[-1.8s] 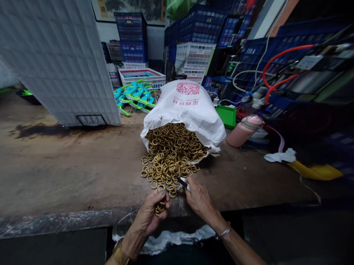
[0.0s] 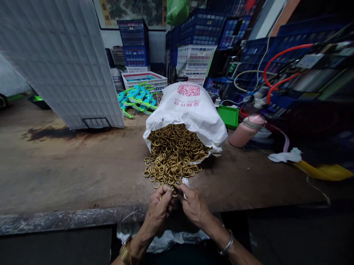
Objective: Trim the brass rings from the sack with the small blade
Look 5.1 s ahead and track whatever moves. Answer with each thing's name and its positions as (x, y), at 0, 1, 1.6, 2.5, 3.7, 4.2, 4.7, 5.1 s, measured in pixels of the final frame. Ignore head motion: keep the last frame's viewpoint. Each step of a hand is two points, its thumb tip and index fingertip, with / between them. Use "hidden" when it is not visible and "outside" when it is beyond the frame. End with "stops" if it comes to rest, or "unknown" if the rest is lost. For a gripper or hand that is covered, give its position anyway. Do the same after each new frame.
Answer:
small dark blade with white-wrapped handle: (181, 194) (178, 188) (181, 183) (184, 191) (186, 188) (177, 197) (188, 182) (179, 177)
handful of brass rings: (160, 198) (153, 201) (156, 201) (162, 198) (162, 200) (161, 199) (157, 234) (153, 238)
brass ring: hidden hidden hidden (173, 191) (174, 192) (170, 194) (166, 220) hidden
left hand: (173, 189)/(170, 195) (157, 185)/(159, 185) (161, 187)/(159, 190) (174, 192)/(174, 199) (176, 193)/(174, 200) (175, 192)/(172, 198) (168, 218)/(164, 226) (158, 221)/(158, 228)
right hand: (183, 196)/(176, 193) (178, 191)/(179, 188) (181, 186)/(180, 186) (176, 187)/(179, 194) (178, 187)/(178, 195) (186, 204)/(177, 196) (191, 185)/(187, 183) (178, 179)/(180, 177)

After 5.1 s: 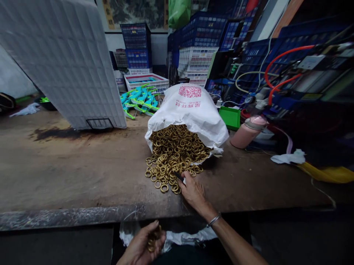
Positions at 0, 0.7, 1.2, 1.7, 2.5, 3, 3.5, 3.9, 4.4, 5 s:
small dark blade with white-wrapped handle: (180, 177) (179, 179) (190, 182) (189, 189) (189, 187) (188, 196) (182, 199) (190, 175) (191, 176) (191, 185)
brass ring: hidden hidden (180, 181) (177, 192) (178, 193) (180, 191) (177, 195) (177, 201) (171, 209) hidden
left hand: (159, 220)/(159, 228) (160, 220)/(159, 222) (169, 213)/(170, 217) (179, 195)/(179, 199) (180, 195)/(181, 206) (180, 193)/(178, 200) (180, 195)/(177, 206) (177, 198)/(179, 203) (172, 192)/(173, 201) (178, 193)/(181, 196)
right hand: (179, 180)/(181, 177) (180, 182)/(181, 181) (183, 178)/(181, 183) (179, 190)/(180, 197) (180, 189)/(181, 198) (186, 196)/(182, 199) (192, 202)/(183, 195) (192, 180)/(189, 173) (191, 178)/(188, 176) (181, 187)/(183, 194)

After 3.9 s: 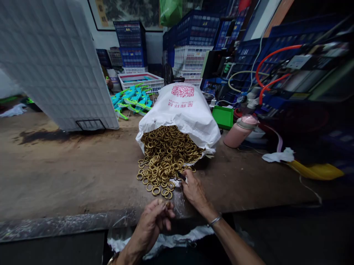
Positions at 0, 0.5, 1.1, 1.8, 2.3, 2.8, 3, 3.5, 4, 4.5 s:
small dark blade with white-wrapped handle: (183, 177) (184, 178) (182, 188) (181, 187) (179, 187) (171, 199) (172, 200) (177, 184) (178, 181) (182, 185)
handful of brass rings: hidden hidden hidden hidden hidden hidden hidden (153, 220) (154, 212) hidden
brass ring: (167, 205) (160, 213) hidden hidden hidden hidden hidden hidden hidden hidden
brass ring: hidden hidden (168, 193) (168, 194) (167, 196) (162, 198) (161, 199) hidden hidden hidden
left hand: (167, 202)/(169, 207) (163, 195)/(163, 204) (169, 196)/(172, 200) (169, 194)/(169, 199) (167, 195)/(167, 206) (167, 195)/(166, 202) (167, 197)/(165, 205) (159, 199)/(161, 206) (158, 193)/(159, 202) (167, 198)/(174, 192)
right hand: (185, 181)/(182, 174) (183, 180)/(180, 178) (171, 190)/(174, 197) (170, 188)/(173, 196) (170, 189)/(172, 197) (179, 205)/(171, 200) (181, 205)/(173, 198) (179, 186)/(177, 183) (179, 183)/(176, 183) (172, 194)/(173, 199)

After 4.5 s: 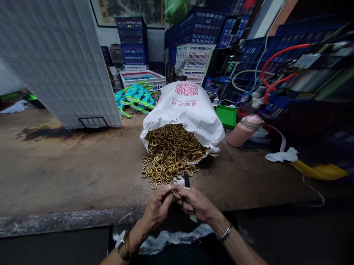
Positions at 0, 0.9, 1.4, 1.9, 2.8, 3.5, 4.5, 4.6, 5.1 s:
small dark blade with white-wrapped handle: (187, 183) (179, 184) (176, 196) (185, 182) (179, 188) (179, 184) (171, 197) (171, 196) (182, 186)
brass ring: (176, 193) (171, 192) (170, 193) (170, 199) hidden hidden hidden hidden hidden
brass ring: hidden hidden hidden hidden hidden (168, 192) (161, 195) (162, 195) (169, 200)
left hand: (172, 195)/(179, 189) (173, 194)/(173, 198) (171, 194)/(169, 197) (168, 197)/(167, 202) (165, 189)/(165, 193) (169, 193)/(171, 199) (167, 194)/(164, 200) (166, 194)/(164, 201) (165, 199)/(164, 206)
right hand: (177, 192)/(178, 197) (172, 187)/(173, 195) (182, 203)/(174, 197) (189, 189)/(184, 185) (179, 192)/(176, 189) (170, 187)/(173, 195) (182, 205)/(173, 195) (182, 205)/(173, 195) (187, 193)/(182, 189)

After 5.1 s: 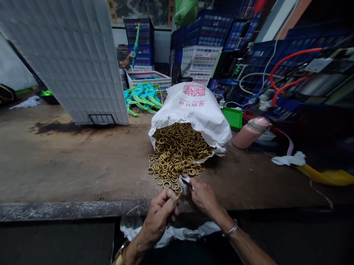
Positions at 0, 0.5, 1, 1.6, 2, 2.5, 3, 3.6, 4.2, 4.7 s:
small dark blade with white-wrapped handle: (188, 183) (179, 185) (179, 185) (184, 182) (186, 180) (182, 184) (184, 181) (179, 189) (180, 189) (183, 185)
handful of brass rings: hidden (156, 200) (160, 199) (162, 192) (162, 192) (162, 195) (162, 195) (160, 196) (157, 197) (162, 204)
left hand: (174, 193)/(172, 200) (160, 186)/(160, 185) (165, 184)/(164, 189) (174, 186)/(172, 191) (174, 186)/(172, 190) (176, 189)/(172, 195) (175, 188)/(173, 194) (172, 186)/(170, 193) (159, 182)/(162, 186) (167, 187)/(167, 190)
right hand: (193, 190)/(187, 187) (182, 189)/(179, 183) (181, 189)/(176, 185) (175, 184)/(178, 191) (177, 180)/(179, 188) (173, 184)/(177, 191) (175, 182)/(176, 190) (181, 193)/(175, 192) (180, 191)/(180, 188) (179, 187)/(179, 188)

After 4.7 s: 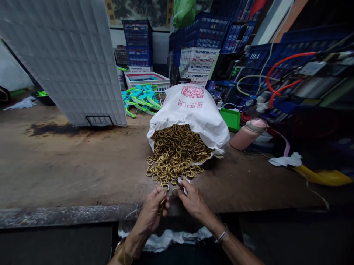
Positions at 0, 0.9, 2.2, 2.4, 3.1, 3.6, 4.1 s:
small dark blade with white-wrapped handle: (183, 188) (182, 188) (169, 185) (166, 184) (180, 192) (181, 190) (180, 187)
handful of brass rings: (161, 207) (168, 212) (151, 240) (153, 236) hidden hidden hidden
left hand: (167, 189)/(166, 193) (174, 195)/(173, 201) (158, 225)/(157, 228) (156, 222)/(154, 224) (160, 220)/(161, 226) (169, 193)/(166, 202) (171, 194)/(171, 203)
right hand: (178, 190)/(178, 191) (175, 191)/(178, 195) (172, 189)/(170, 184) (169, 188)/(168, 184) (175, 191)/(174, 194) (172, 191)/(173, 196) (173, 186)/(174, 194)

